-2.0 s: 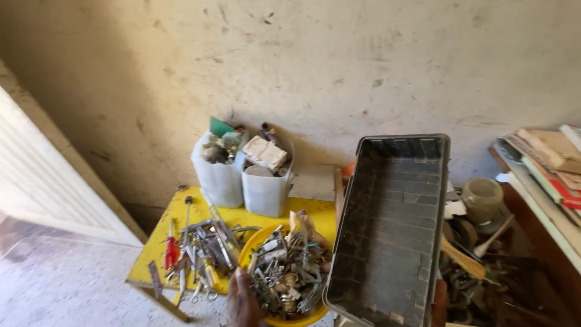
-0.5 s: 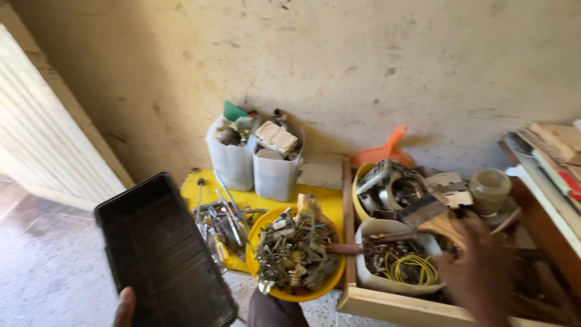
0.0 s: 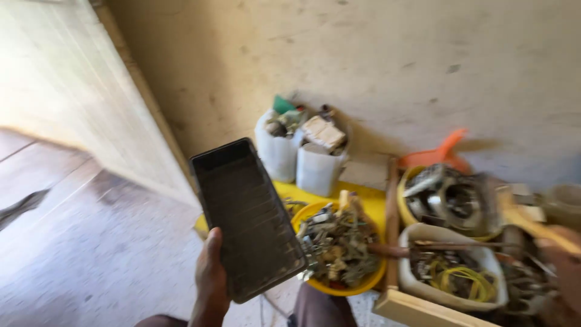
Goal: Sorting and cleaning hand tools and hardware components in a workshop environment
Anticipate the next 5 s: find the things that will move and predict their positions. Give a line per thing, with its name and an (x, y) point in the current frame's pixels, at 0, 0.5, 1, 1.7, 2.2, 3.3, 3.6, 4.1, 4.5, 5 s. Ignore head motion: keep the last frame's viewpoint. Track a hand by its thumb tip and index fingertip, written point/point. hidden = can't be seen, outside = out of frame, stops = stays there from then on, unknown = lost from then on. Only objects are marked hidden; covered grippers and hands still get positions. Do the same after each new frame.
black plastic tray: (247, 218) (171, 253) (158, 279) (103, 288) (123, 270) (138, 252) (155, 254) (158, 273) (148, 279) outside
wooden paintbrush with green tip: (428, 197) (387, 174) (170, 255) (110, 311) (141, 295) (203, 303) (201, 295) (199, 305) (195, 320) outside
left hand: (213, 233)/(229, 229) (139, 278)/(157, 272) (121, 306)/(129, 289) outside/(75, 301) (113, 312)/(80, 299) (156, 294)/(112, 285) (176, 300)/(126, 286) outside outside/(95, 314) outside

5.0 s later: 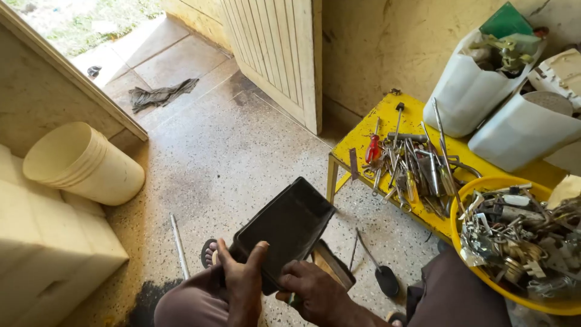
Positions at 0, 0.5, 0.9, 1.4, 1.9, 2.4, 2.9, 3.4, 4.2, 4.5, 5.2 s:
black plastic tray: (284, 232) (291, 245) (287, 239) (290, 234) (287, 235) (280, 234) (296, 226) (294, 233) (303, 246) stops
wooden paintbrush with green tip: (324, 265) (337, 215) (283, 250) (309, 217) (272, 230) (320, 199) (340, 204) (332, 216) (343, 215) (330, 222) hidden
left hand: (260, 239)/(221, 236) (246, 243)/(233, 227) (245, 243)/(233, 228) (239, 241)/(241, 237) (247, 247)/(234, 232) (250, 249)/(232, 224) (265, 239)/(250, 218) (264, 240)/(249, 218) (271, 245)/(258, 222) (274, 250)/(261, 223) (278, 251)/(264, 226)
right hand: (277, 294)/(275, 283) (355, 204)/(356, 208) (299, 259)/(295, 250) (313, 240)/(311, 231) (296, 228)/(295, 221) (321, 208)/(329, 200) (316, 214)/(327, 219) (325, 220)/(328, 217) (329, 222)/(333, 219) (325, 236)/(323, 235) (323, 224)/(329, 237)

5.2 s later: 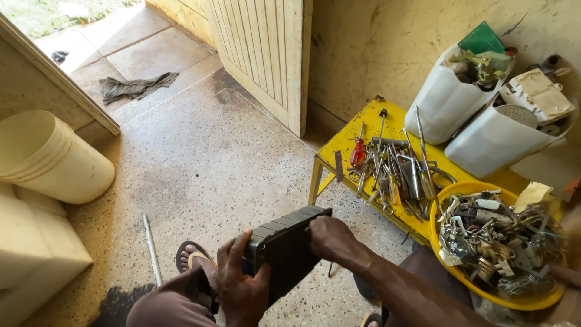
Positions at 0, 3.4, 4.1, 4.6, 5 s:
black plastic tray: (286, 250) (310, 227) (298, 225) (309, 220) (312, 222)
left hand: (263, 257)/(249, 232) (256, 244)/(276, 243) (281, 231)/(279, 225) (293, 230)/(287, 223) (295, 229)/(285, 223)
right hand: (308, 230)/(313, 243) (344, 265)/(331, 235) (355, 223)/(356, 218) (446, 156)/(440, 152) (416, 166)/(422, 176)

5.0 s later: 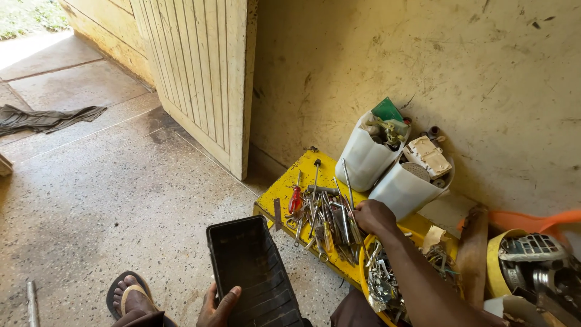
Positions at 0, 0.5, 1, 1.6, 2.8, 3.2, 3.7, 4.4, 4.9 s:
black plastic tray: (252, 274) (256, 275) (258, 277) (267, 279) (274, 282) stops
yellow-handled screwdriver: (328, 235) (328, 235) (328, 235) (321, 244) (259, 204) stops
long silver ring spanner: hidden hidden hidden hidden hidden hidden (323, 212) (329, 200) (277, 267)
left hand: (235, 284)/(224, 277) (238, 284)/(231, 276) (241, 286)/(227, 278) (247, 284)/(237, 276) (238, 277)/(232, 283) (238, 277)/(231, 281) (237, 276)/(229, 281) (241, 276)/(234, 279) (241, 275)/(254, 271)
right hand: (348, 212)/(354, 221) (348, 220)/(353, 219) (336, 233)/(337, 216) (325, 234)/(330, 218) (338, 239)/(336, 232) (321, 247)/(322, 239) (328, 233)/(331, 217) (339, 211)/(339, 218) (298, 293)/(296, 294)

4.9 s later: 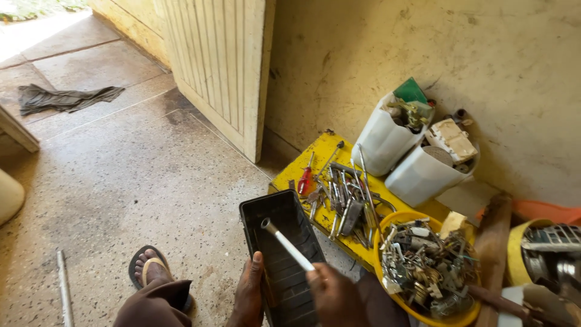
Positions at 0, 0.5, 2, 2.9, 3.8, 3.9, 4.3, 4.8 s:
black plastic tray: (286, 257) (270, 259) (257, 210) (286, 185) stops
long silver ring spanner: (290, 247) (309, 175) stops
flat rusty metal blade: (292, 187) (292, 187) (299, 176) hidden (355, 246) (356, 243) (355, 245) (354, 248)
small metal try square: (351, 217) (351, 217) hidden (339, 233) (342, 239) (342, 240) (340, 245) (326, 247)
left hand: (256, 252)/(268, 249) (241, 256)/(246, 252) (234, 194)/(244, 204) (287, 154)/(284, 162) (339, 249)/(333, 247) (339, 249)/(333, 246) (331, 254)/(339, 257) (308, 247)/(315, 248)
right hand: (311, 271)/(309, 272) (325, 232)/(320, 228) (311, 185)/(311, 189) (349, 215)/(348, 222) (350, 263)/(349, 259) (350, 266)/(350, 258) (350, 266)/(344, 261) (346, 266)/(339, 266)

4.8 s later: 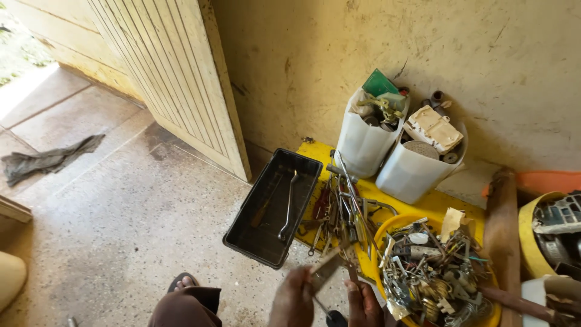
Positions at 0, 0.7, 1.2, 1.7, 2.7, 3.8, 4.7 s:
long silver ring spanner: (289, 205) (289, 205) (308, 188) (292, 183) (287, 196) stops
flat rusty metal blade: (351, 269) (334, 281) (334, 278) (333, 275) (342, 267) (345, 245) (344, 244)
small metal try square: (325, 270) (293, 199) (303, 201) (301, 201) stops
pair of small silver spanners: (320, 239) (320, 239) (320, 239) (320, 239) (323, 234) (321, 234) (315, 228)
left hand: (305, 275)/(314, 274) (300, 208)/(279, 208) (293, 208)/(299, 200) (290, 198)/(287, 188) (332, 247)/(318, 242) (320, 255)/(315, 263) (310, 250)/(307, 259)
right hand: (351, 283)/(345, 283) (334, 290)/(327, 292) unknown

